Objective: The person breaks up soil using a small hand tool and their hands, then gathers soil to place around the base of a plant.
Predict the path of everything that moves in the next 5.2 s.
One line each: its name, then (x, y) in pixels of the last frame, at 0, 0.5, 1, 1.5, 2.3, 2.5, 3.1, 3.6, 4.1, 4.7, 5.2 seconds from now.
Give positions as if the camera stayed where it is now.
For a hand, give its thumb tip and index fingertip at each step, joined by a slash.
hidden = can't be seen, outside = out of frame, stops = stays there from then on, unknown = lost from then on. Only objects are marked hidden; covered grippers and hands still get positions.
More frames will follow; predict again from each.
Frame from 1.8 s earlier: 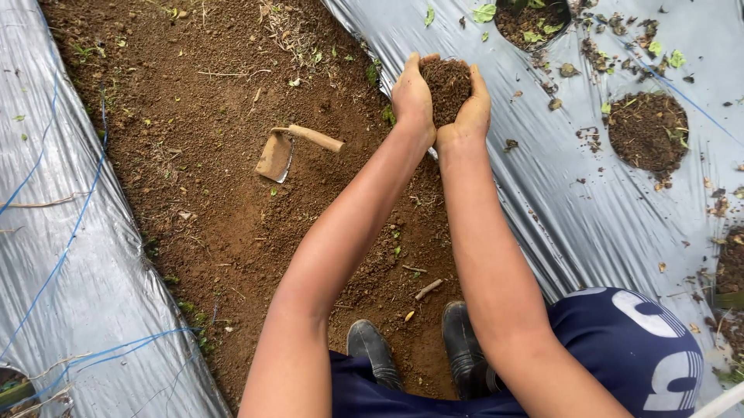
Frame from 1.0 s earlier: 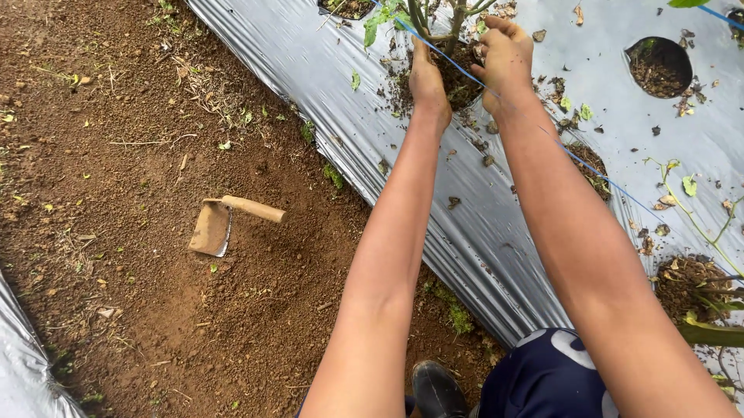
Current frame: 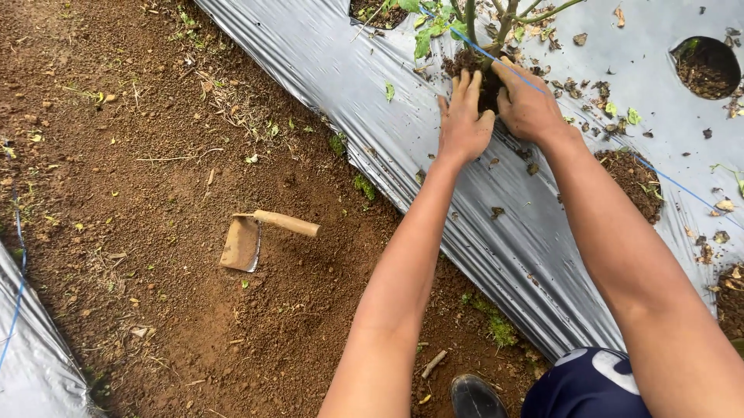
left hand: (487, 113)/(477, 71) (429, 118)/(439, 96) (435, 117)/(439, 104) (394, 147)/(409, 125) (288, 351)/(284, 333) (293, 327)/(295, 310) (342, 184)/(357, 182) (452, 54)/(451, 43) (475, 98)/(471, 62) (414, 154)/(442, 127) (254, 318)/(270, 294)
right hand: (503, 90)/(494, 63) (459, 107)/(453, 98) (490, 106)/(482, 97) (446, 129)/(435, 123) (309, 342)/(295, 345) (316, 315)/(303, 321) (391, 192)/(374, 193) (551, 28)/(539, 29) (499, 92)/(495, 65) (468, 117)/(469, 98) (305, 218)/(309, 201)

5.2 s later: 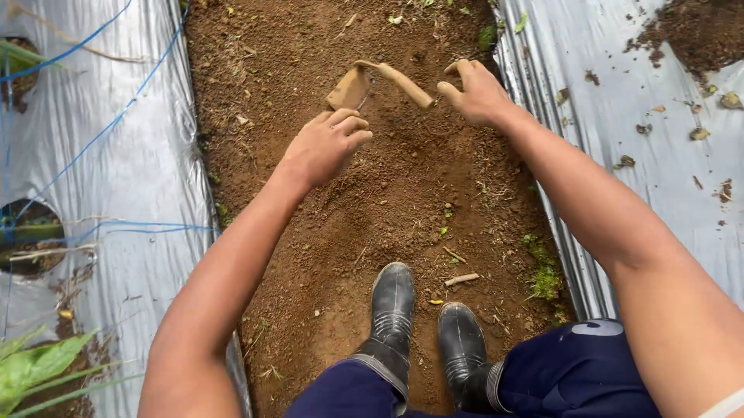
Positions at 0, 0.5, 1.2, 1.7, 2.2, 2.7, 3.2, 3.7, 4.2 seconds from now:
small hand hoe with wooden handle: (362, 80) (361, 87) (339, 142) (322, 240) (297, 120) (366, 173) (358, 109) (413, 96) (396, 177)
left hand: (349, 149)/(373, 137) (428, 257)/(412, 212) (333, 243)/(313, 220) (291, 266)/(271, 251) (369, 255)/(340, 223) (338, 203)/(307, 186) (342, 197)/(329, 175) (375, 196)/(371, 177) (337, 180)/(336, 163)
right hand: (438, 85)/(446, 75) (378, 98)/(386, 109) (376, 144)/(390, 140) (335, 208)/(354, 193) (336, 132)/(350, 142) (399, 215)/(413, 219) (372, 150)/(377, 129) (415, 150)/(424, 153) (393, 239)/(401, 240)

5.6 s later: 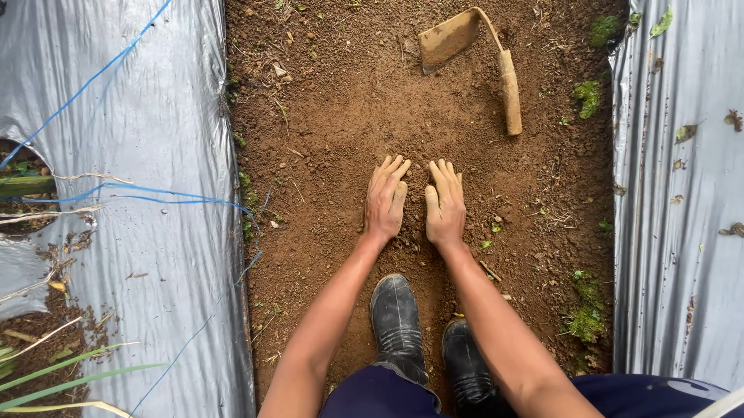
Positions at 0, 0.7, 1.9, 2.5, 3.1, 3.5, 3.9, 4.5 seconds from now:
left hand: (400, 182)/(408, 160) (308, 145)/(311, 134) (41, 214)/(42, 214) (64, 208)/(33, 204) (22, 222)/outside (63, 218)/(21, 237) (382, 199)/(382, 179) (355, 187)/(361, 176)
right hand: (431, 186)/(431, 164) (342, 142)/(330, 134) (132, 178)/(126, 165) (99, 191)/(101, 175) (391, 165)/(396, 154) (413, 155)/(423, 135) (399, 215)/(394, 206) (382, 190)/(372, 178)

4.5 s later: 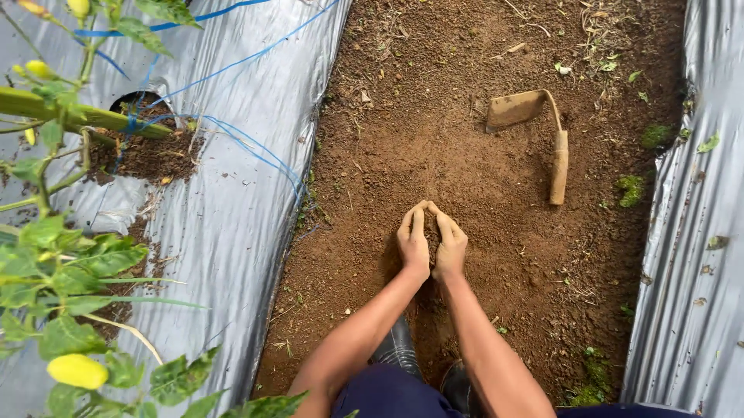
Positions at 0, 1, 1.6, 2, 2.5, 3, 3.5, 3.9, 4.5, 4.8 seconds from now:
left hand: (421, 210)/(429, 204) (147, 129)/(92, 142) (204, 130)/(108, 127) (216, 152)/(116, 135) (189, 158)/(140, 127) (201, 147)/(156, 154) (201, 132)/(115, 128) (200, 118)/(133, 121) (285, 154)/(251, 116) (301, 136)/(273, 103)
right hand: (439, 222)/(433, 209) (216, 105)/(216, 87) (189, 97)/(151, 61) (225, 173)/(211, 95) (214, 146)/(136, 89) (192, 152)/(160, 92) (163, 88)/(139, 60) (177, 114)/(142, 112) (469, 54)/(462, 31) (604, 139)/(617, 136)

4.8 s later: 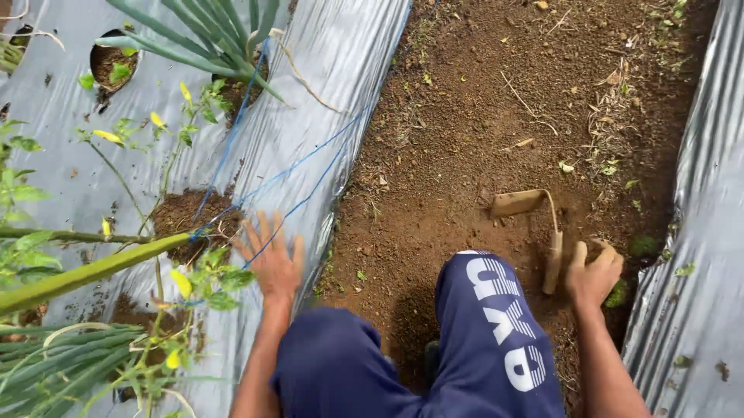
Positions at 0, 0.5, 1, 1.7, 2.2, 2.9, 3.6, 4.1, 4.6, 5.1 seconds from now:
small hand hoe with wooden handle: (530, 206) (524, 213) (570, 204) (643, 105) (601, 130) (635, 124) (640, 57) (585, 174) (637, 106) (629, 124)
left hand: (309, 244)/(285, 221) (415, 250)/(415, 221) (476, 168)/(471, 143) (511, 131)/(507, 104) (470, 197)/(475, 174) (483, 194)/(482, 169) (482, 195)/(484, 164) (482, 193)/(481, 169) (482, 202)/(482, 173) (482, 200)/(484, 173)
right hand: (581, 246)/(594, 243) (535, 252)/(544, 260) (586, 246)/(586, 260) (671, 127)/(656, 147) (594, 170)/(580, 176) (623, 162)/(619, 163) (653, 73)/(648, 77) (563, 221)/(549, 226) (627, 140)/(616, 151) (603, 175)/(594, 180)

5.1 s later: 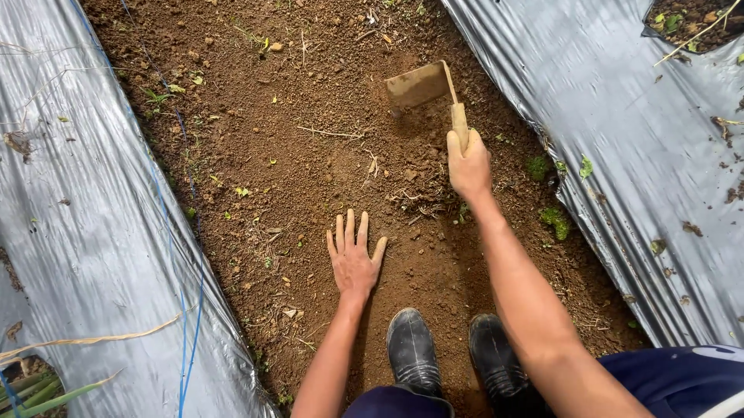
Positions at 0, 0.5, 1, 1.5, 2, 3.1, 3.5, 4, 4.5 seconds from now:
small hand hoe with wooden handle: (430, 86) (469, 168) (486, 165) (477, 165) (366, 70) (366, 41) (368, 88) (407, 86) (401, 97)
left hand: (385, 241)/(365, 216) (384, 241)/(365, 217) (417, 239)/(387, 196) (418, 230)/(399, 181) (411, 236)/(412, 227) (402, 222)/(368, 190) (436, 233)/(374, 197) (449, 247)/(391, 189) (445, 243)/(392, 188)
right hand: (453, 142)/(451, 148) (452, 228)/(448, 235) (442, 213)/(447, 217) (439, 201)/(436, 210) (389, 78)/(385, 107) (391, 31)/(386, 77) (405, 114)/(414, 123) (445, 123)/(449, 138) (422, 122)/(438, 132)

